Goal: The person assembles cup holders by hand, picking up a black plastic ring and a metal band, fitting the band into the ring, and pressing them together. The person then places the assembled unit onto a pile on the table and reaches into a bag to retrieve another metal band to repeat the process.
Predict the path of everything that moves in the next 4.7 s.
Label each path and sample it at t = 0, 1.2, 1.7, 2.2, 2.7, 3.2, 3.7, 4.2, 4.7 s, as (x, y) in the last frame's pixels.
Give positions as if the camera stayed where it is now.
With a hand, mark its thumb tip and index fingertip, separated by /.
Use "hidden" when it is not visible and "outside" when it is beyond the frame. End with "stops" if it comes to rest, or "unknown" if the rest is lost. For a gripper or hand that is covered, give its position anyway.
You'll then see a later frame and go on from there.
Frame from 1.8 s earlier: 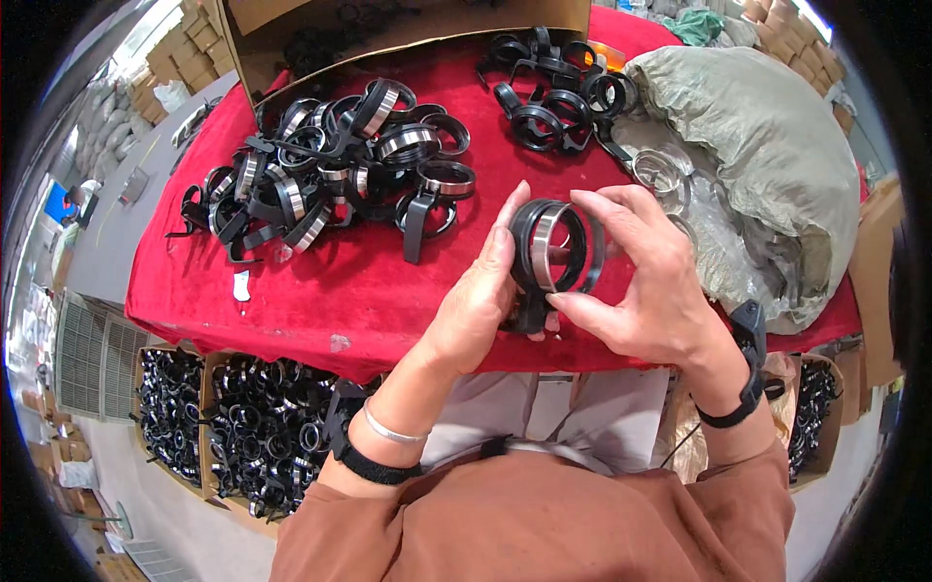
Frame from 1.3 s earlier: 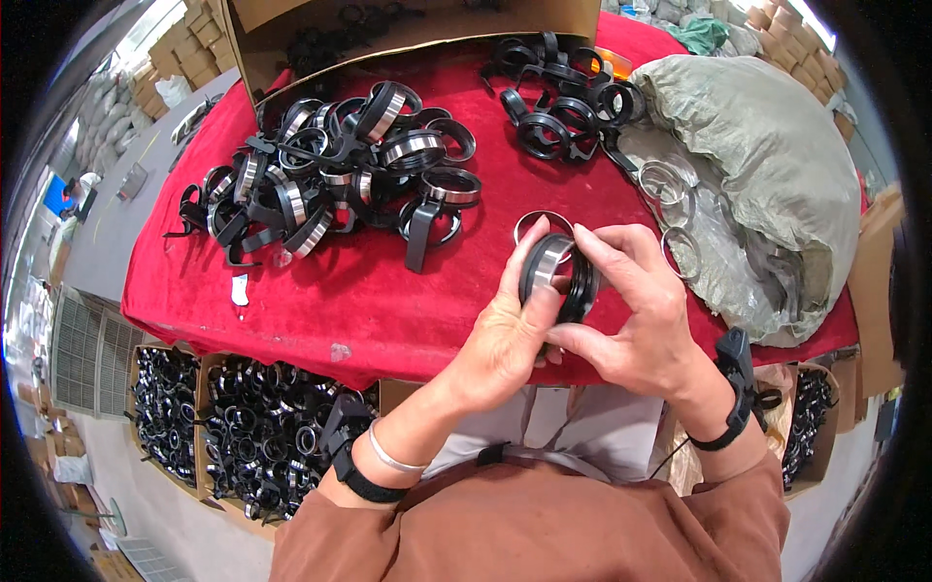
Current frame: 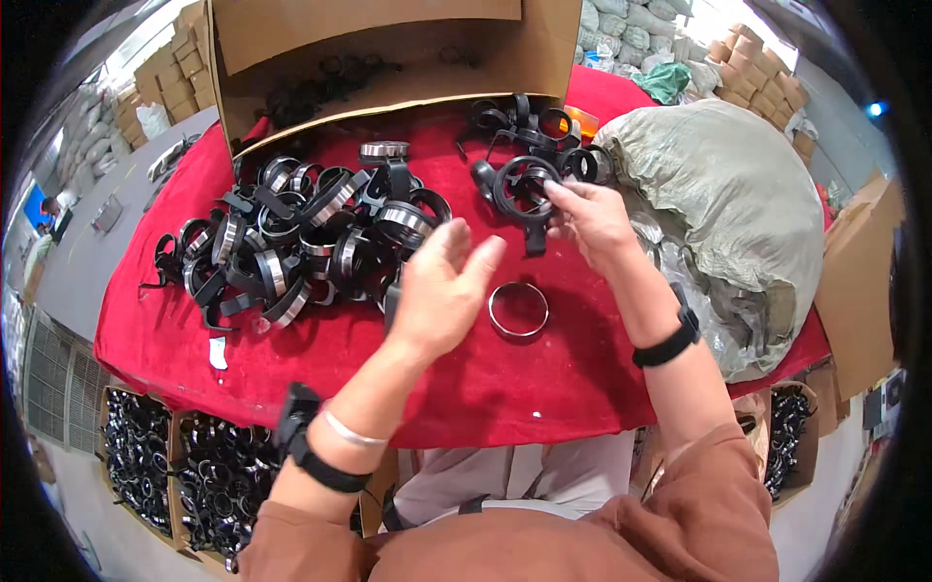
black plastic cup holder ring: (526, 189) (450, 317) (498, 309) (505, 314) (523, 342) (533, 353) (538, 363) (362, 182) (354, 182)
silver metal band: (518, 310) (561, 319) (559, 338) (553, 360) (578, 349) (540, 351) (538, 361) (352, 182) (351, 180)
black plastic cup holder ring: hidden (476, 204) (476, 204) (476, 204) (476, 204) (476, 204) (476, 204) (476, 204) (482, 292)
left hand: (487, 238)/(478, 223) (493, 352)/(444, 296) (538, 363)/(507, 300) (528, 358)/(515, 310) (483, 326)/(527, 325) (507, 341)/(503, 304) (540, 389)/(510, 317) (353, 181)/(342, 168) (451, 305)/(505, 319)
right hand: (550, 181)/(541, 196) (537, 359)/(563, 282) (567, 368)/(570, 316) (567, 386)/(558, 330) (573, 387)/(588, 301) (545, 391)/(553, 304) (576, 314)/(548, 324) (522, 209)/(514, 185) (514, 400)/(512, 374)

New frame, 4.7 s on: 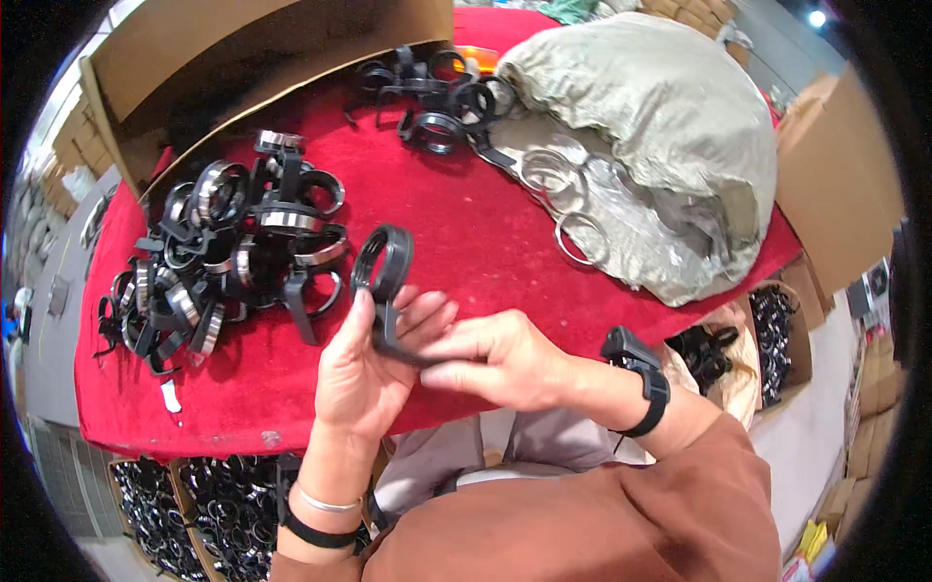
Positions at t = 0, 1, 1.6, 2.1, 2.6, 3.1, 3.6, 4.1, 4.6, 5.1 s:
black plastic cup holder ring: (383, 266) (453, 258) (499, 259) (476, 260) (462, 274) (490, 315) (491, 326) (393, 276) (211, 180) hidden
silver metal band: (581, 239) (569, 267) (568, 293) (537, 315) (558, 305) (497, 318) (489, 325) (385, 274) (209, 178) hidden
black cup holder with metal band: hidden (386, 135) (386, 135) (386, 135) (386, 135) (386, 135) (386, 135) (386, 135) (386, 144) (364, 217)
left hand: (345, 292)/(406, 291) (489, 309)/(482, 279) (537, 335)/(520, 300) (495, 328)/(504, 302) (427, 300)/(460, 271) (466, 337)/(454, 274) (476, 342)/(467, 304) (360, 285)/(352, 264) (346, 214)/(357, 215) (423, 232)/(443, 236)
right hand: (439, 376)/(433, 347) (567, 307)/(578, 226) (568, 310)/(553, 277) (558, 346)/(549, 275) (565, 345)/(570, 256) (523, 359)/(507, 261) (518, 317)/(500, 266) (439, 193)/(423, 226) (410, 201)/(413, 189) (459, 140)/(465, 122)

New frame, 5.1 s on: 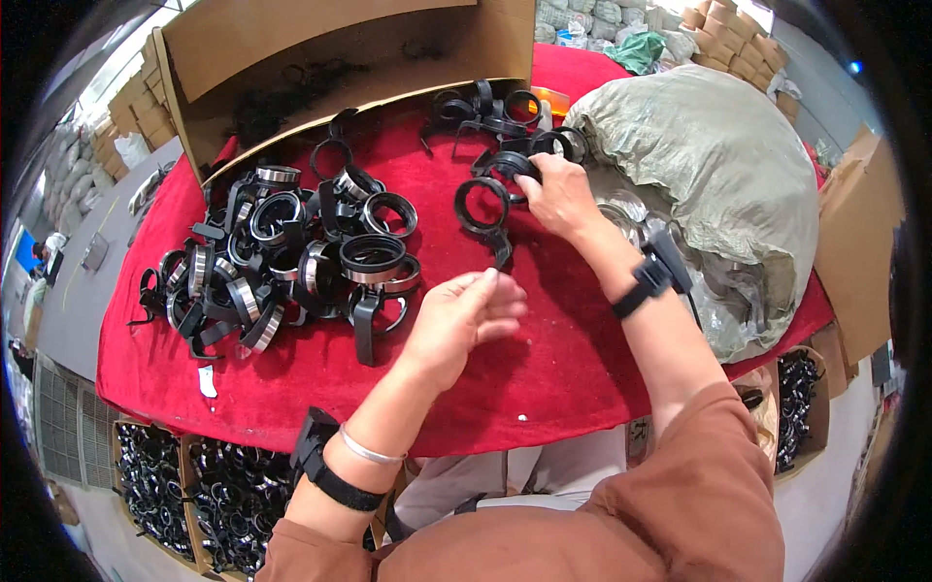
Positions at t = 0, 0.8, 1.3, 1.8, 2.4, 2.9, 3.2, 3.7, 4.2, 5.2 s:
black plastic cup holder ring: (514, 170) (491, 286) (510, 320) (517, 319) (502, 343) (497, 339) (530, 373) (537, 401) (497, 360) (327, 203)
silver metal band: hidden (619, 234) (587, 352) (581, 378) (559, 365) (559, 373) (569, 391) (538, 394) (493, 356) (325, 206)
black plastic cup holder ring: hidden (546, 158) (546, 158) (546, 158) (546, 158) (546, 158) (546, 158) (546, 158) (546, 158) (463, 303)
left hand: (487, 272)/(503, 277) (517, 316)/(509, 299) (537, 342)/(528, 323) (538, 353)/(538, 330) (501, 376)/(517, 348) (490, 352)/(517, 328) (487, 356)/(519, 326) (530, 400)/(530, 345) (496, 376)/(493, 361) (450, 308)/(481, 296)
right hand: (524, 184)/(532, 167) (597, 260)/(625, 217) (583, 397)/(604, 302) (601, 397)/(575, 339) (576, 387)/(577, 336) (574, 393)/(569, 334) (577, 419)/(577, 330) (556, 435)/(546, 350) (527, 277)/(509, 331) (583, 270)/(621, 226)

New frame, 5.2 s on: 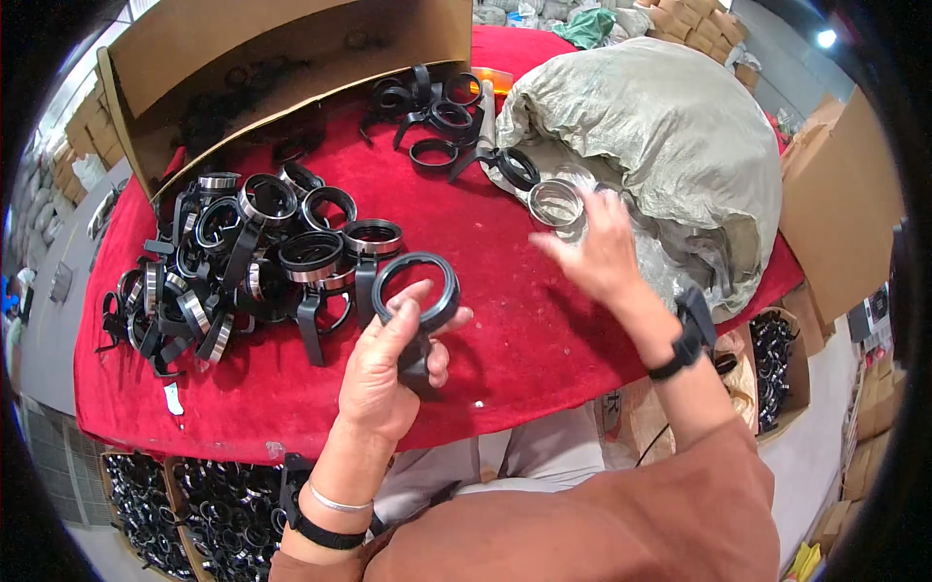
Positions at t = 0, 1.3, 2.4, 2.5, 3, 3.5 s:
black plastic cup holder ring: (415, 291) (464, 295) (497, 350) (504, 358) (498, 369) (509, 392)
silver metal band: (555, 204) (557, 335) (515, 386) (504, 380) (490, 386) (504, 401)
left hand: (394, 299)/(428, 284) (508, 360)/(467, 283) (447, 344)/(471, 306) (450, 348)/(472, 310) (461, 353)/(483, 324) (482, 382)/(502, 374)
right hand: (537, 248)/(574, 200) (554, 355)/(585, 285) (536, 402)/(532, 319) (527, 406)/(523, 326) (513, 411)/(511, 333) (511, 287)/(508, 349)

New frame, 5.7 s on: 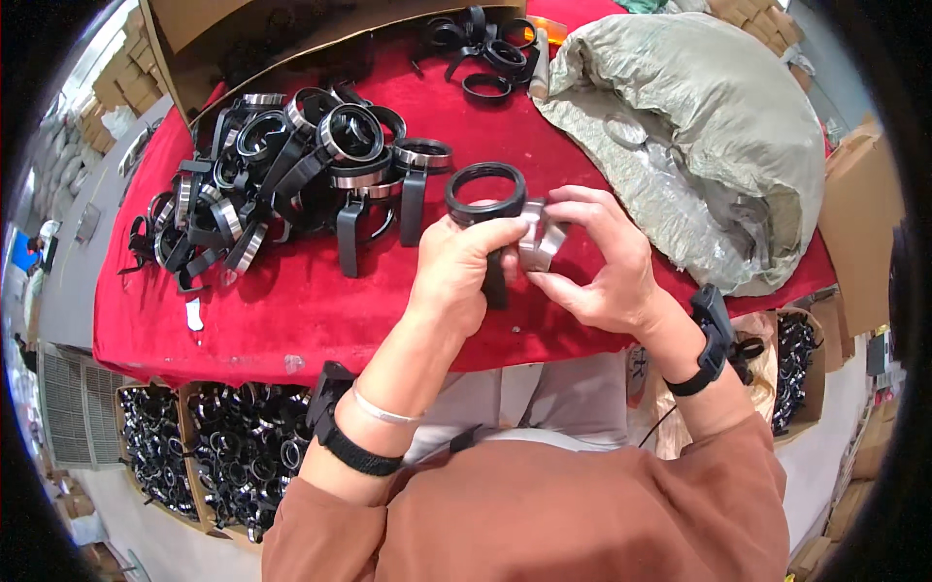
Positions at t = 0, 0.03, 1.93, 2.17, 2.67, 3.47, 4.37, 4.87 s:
black plastic cup holder ring: (485, 194) (483, 196) (444, 293) (419, 307) (394, 284) (405, 270) (444, 305) (487, 297)
silver metal band: (533, 234) (531, 236) (506, 375) (485, 362) (458, 337) (487, 298) (441, 306) (485, 294)
silver metal band: (549, 244) (554, 248) (609, 212) stops
left hand: (521, 222)/(517, 213) (517, 222)/(515, 216) (467, 384)/(472, 340) (433, 398)/(453, 362) (406, 358)/(419, 335) (398, 317)/(429, 303) (423, 349)/(402, 276) (459, 362)/(411, 287)
right hand: (545, 272)/(555, 211) (547, 274)/(561, 216) (536, 386)/(500, 350) (523, 395)/(481, 346) (488, 355)/(453, 315) (499, 329)/(486, 257) (458, 352)/(428, 256) (492, 202)/(472, 274)

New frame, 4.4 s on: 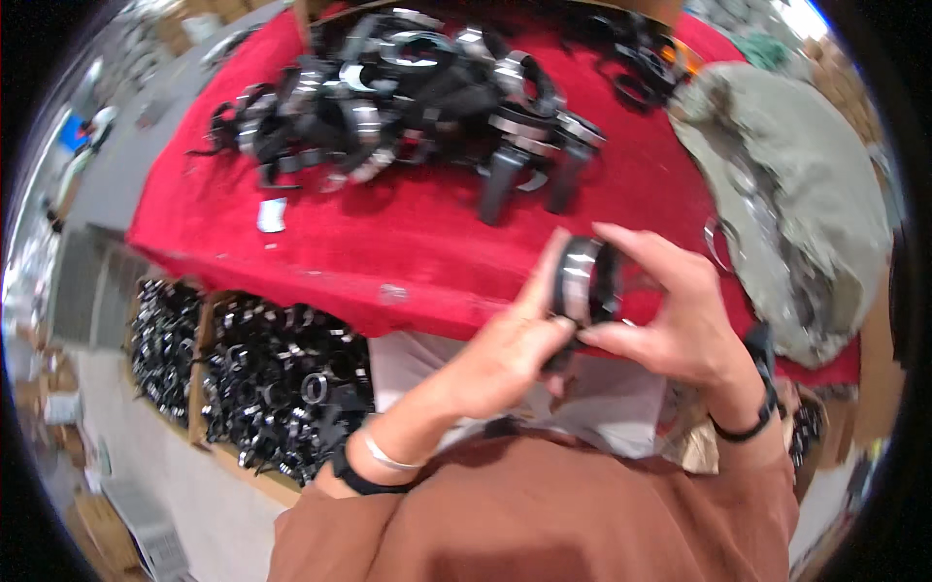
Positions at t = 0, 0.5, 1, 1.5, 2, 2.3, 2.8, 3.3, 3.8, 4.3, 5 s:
black plastic cup holder ring: (585, 281) (626, 287) (397, 62) (545, 86) stops
silver metal band: (582, 281) (627, 284) (404, 60) (541, 87) stops
black plastic cup holder ring: (633, 90) (633, 90) (633, 90) (646, 97) (660, 288) (616, 303) (579, 283) (617, 275) (636, 222) (695, 229) (659, 205)
silver metal band: (721, 244) (721, 244) (721, 244) (721, 244) (721, 244) (730, 254) (731, 249) (754, 270) (732, 306) (712, 306) (685, 301)
left hand: (571, 317)/(556, 239) (616, 340)/(589, 253) (412, 112)/(383, 64) (480, 104)/(474, 48) (637, 326)/(638, 309) (605, 342)/(608, 342) (579, 312)/(580, 322) (626, 344)/(617, 319) (659, 271)/(653, 255) (692, 272)/(696, 267) (645, 244)/(667, 236)
right hand: (602, 331)/(610, 229) (671, 203)/(630, 261) (629, 185)/(606, 195) (641, 126)/(647, 113) (705, 293)/(689, 274) (712, 266)/(752, 245) (718, 275)/(749, 225) (727, 290)/(762, 249) (713, 335)/(757, 261) (714, 338)/(739, 275) (701, 324)/(703, 272)

